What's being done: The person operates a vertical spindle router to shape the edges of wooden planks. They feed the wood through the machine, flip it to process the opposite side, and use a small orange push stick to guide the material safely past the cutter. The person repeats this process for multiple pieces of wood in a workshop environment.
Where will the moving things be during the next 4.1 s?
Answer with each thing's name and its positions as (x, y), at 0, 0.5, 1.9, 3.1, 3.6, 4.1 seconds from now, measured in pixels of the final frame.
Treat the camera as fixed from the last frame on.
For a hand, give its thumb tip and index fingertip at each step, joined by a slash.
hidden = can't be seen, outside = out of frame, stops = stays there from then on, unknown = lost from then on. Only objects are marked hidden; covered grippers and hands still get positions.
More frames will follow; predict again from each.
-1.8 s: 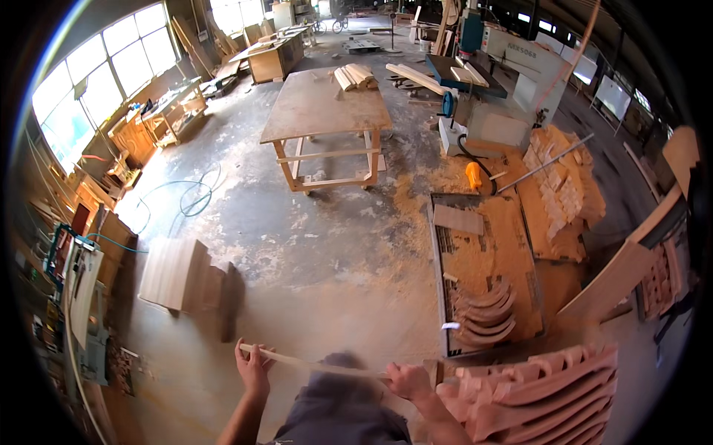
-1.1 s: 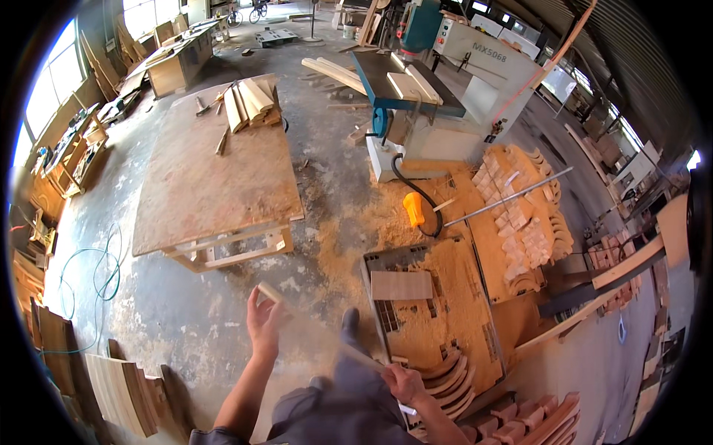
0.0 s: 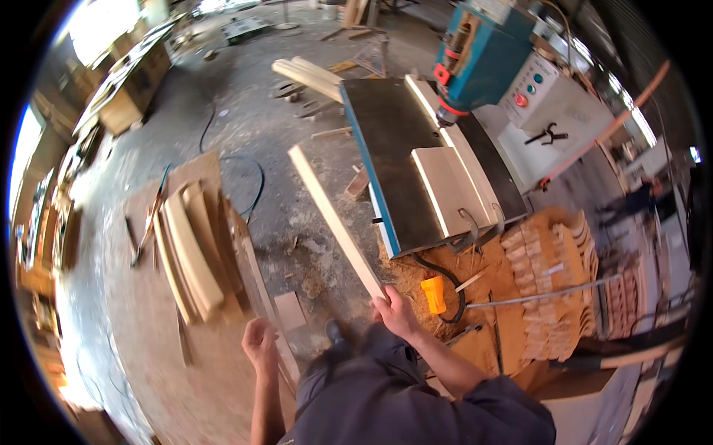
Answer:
thin pale wooden strip: (339, 228) (339, 118) (372, 89) (433, 89) (448, 75) (448, 75)
wide tan wooden plank: (193, 251) (193, 251) (193, 251) (193, 251) (210, 257) (325, 125)
left hand: (267, 325)/(266, 319) (271, 199)/(272, 197) (356, 92)/(367, 91) (391, 75)/(398, 73) (331, 69)/(334, 70) (346, 69)/(349, 70)
right hand: (376, 297)/(376, 298) (362, 166)/(368, 163) (366, 100)/(376, 93) (212, 179)/(205, 185) (211, 222)/(194, 244) (297, 104)/(296, 121)

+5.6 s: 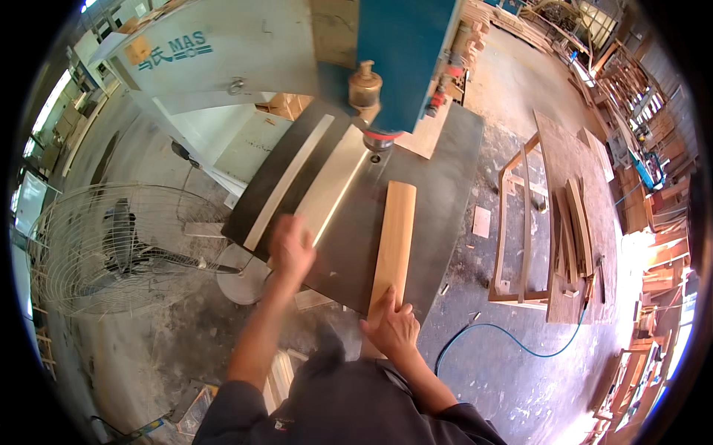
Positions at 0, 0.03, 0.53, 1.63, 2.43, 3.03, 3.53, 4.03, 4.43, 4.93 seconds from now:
wide tan wooden plank: (393, 258) (392, 259) (379, 255) (398, 269) (400, 275) (391, 268) (405, 268) (383, 261) (346, 262) (337, 248)
left hand: (309, 232)/(303, 219) (321, 244)/(315, 232) (373, 285)/(366, 257) (399, 302)/(376, 282) (410, 300)/(381, 290) (403, 288)/(380, 270) (406, 303)/(386, 283) (380, 309)/(359, 288) (334, 336)/(325, 316) (319, 324)/(320, 306)
right hand: (365, 324)/(396, 287) (364, 325)/(395, 289) (402, 308)/(399, 296) (420, 69)/(420, 68) (358, 18)/(362, 17) (399, 13)/(399, 17) (432, 241)/(437, 236) (391, 245)/(403, 225) (360, 243)/(370, 215) (354, 220)/(366, 203)

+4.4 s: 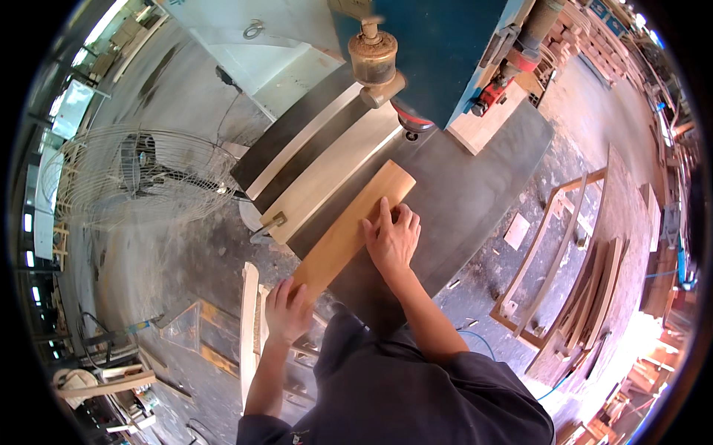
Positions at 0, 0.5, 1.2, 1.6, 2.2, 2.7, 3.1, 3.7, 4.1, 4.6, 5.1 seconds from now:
wide tan wooden plank: (343, 239) (342, 220) (347, 206) (354, 200) (357, 197) (359, 195) (362, 192) (374, 204) (369, 204) (368, 188) (373, 182)
left hand: (310, 305)/(306, 285) (299, 289)/(304, 273) (304, 277)/(312, 257) (310, 272)/(319, 252) (313, 269)/(322, 249) (317, 266)/(325, 246) (320, 263)/(329, 243) (338, 260)/(345, 237) (333, 263)/(342, 240) (329, 253)/(339, 233) (332, 250)/(342, 230)
right hand: (368, 223)/(388, 197) (371, 195)/(390, 182) (382, 182)/(404, 171) (388, 177)/(410, 167) (392, 176)/(413, 166) (394, 174)/(414, 163) (398, 171)/(418, 160) (422, 173)/(439, 162) (416, 175)/(435, 163) (409, 163)/(428, 153) (410, 159)/(430, 150)

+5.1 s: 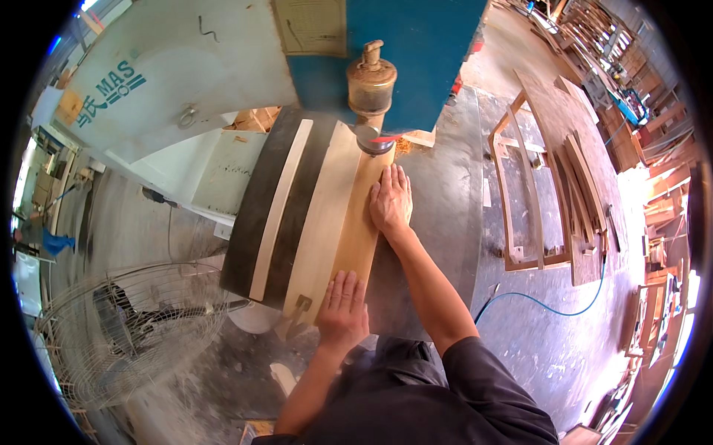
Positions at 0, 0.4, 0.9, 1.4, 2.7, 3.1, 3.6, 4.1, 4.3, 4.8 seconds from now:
wide tan wooden plank: (360, 222) (360, 220) (359, 219) (355, 230) (334, 247) (336, 240) (348, 250) (359, 263) (358, 265) (358, 249)
orange air blow gun with blue hose: (605, 243) (605, 243) (605, 243) (605, 243) hidden hidden (548, 278) (434, 229) (442, 229) (429, 278)
left hand: (364, 304)/(360, 281) (363, 302)/(360, 276) (362, 300)/(360, 275) (357, 319)/(355, 294) (339, 292)/(326, 270) (342, 278)/(323, 261) (359, 267)/(338, 248) (373, 271)/(352, 252) (375, 271)/(352, 251) (365, 272)/(344, 254)
right hand: (377, 185)/(388, 167) (375, 182)/(388, 164) (373, 179)/(387, 162) (370, 196)/(383, 177) (561, 203)/(563, 198) (564, 200)/(568, 193) (536, 287)/(539, 258) (433, 243)/(439, 222) (444, 244)/(440, 220) (438, 274)/(445, 260)

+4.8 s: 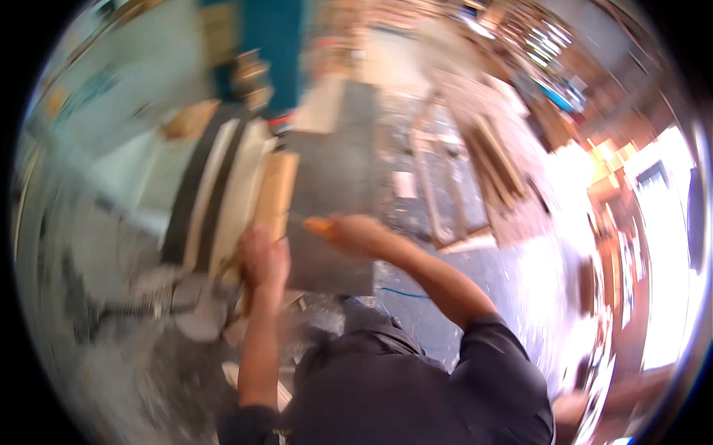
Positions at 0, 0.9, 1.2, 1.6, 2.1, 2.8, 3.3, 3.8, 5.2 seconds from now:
wide tan wooden plank: (270, 220) (242, 217) (246, 227) (258, 221) (268, 217) (269, 204) (269, 199) (269, 198) (263, 226)
orange air blow gun with blue hose: (321, 227) (526, 241) (527, 218) (524, 218) stops
left hand: (278, 241)/(258, 226) (244, 252)/(230, 232) (250, 258)/(236, 237) (266, 257)/(250, 235) (277, 261)/(259, 237) unknown
right hand: (334, 229)/(340, 217) (516, 245)/(521, 241) (514, 228)/(517, 229) (416, 222)/(414, 209) (275, 207)/(286, 188) (279, 188)/(289, 170) (280, 183)/(290, 167) (280, 183)/(290, 166) (270, 224)/(282, 203)

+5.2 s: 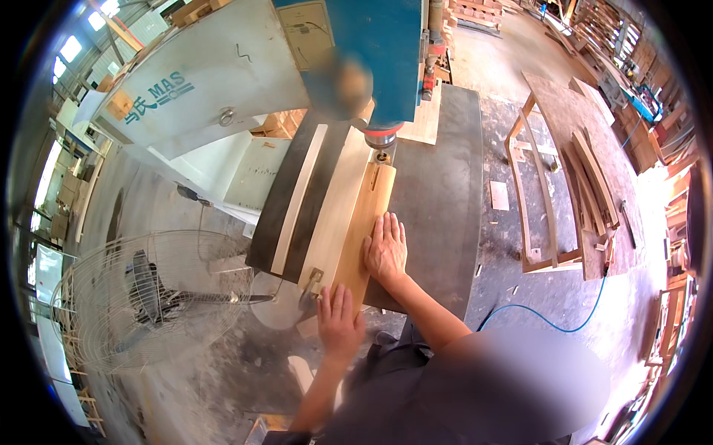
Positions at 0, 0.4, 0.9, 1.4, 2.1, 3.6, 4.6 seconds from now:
thin pale wooden strip: (296, 197) (296, 197) (296, 197) (296, 197) (295, 192) (349, 231) (349, 231)
wide tan wooden plank: (361, 239) (360, 247) (377, 268) (380, 263) (377, 263) (365, 251) (374, 247)
left hand: (360, 312)/(347, 290) (359, 318)/(344, 297) (368, 339)/(362, 315) (373, 324)/(353, 298) (291, 231)/(278, 229) (355, 323)/(351, 299) (332, 324)/(334, 307)
right hand: (368, 237)/(383, 216) (367, 245)/(366, 224) (408, 261)/(412, 239) (401, 269)/(401, 250) (385, 263)/(382, 246) (366, 241)/(374, 219) (375, 232)/(382, 210)

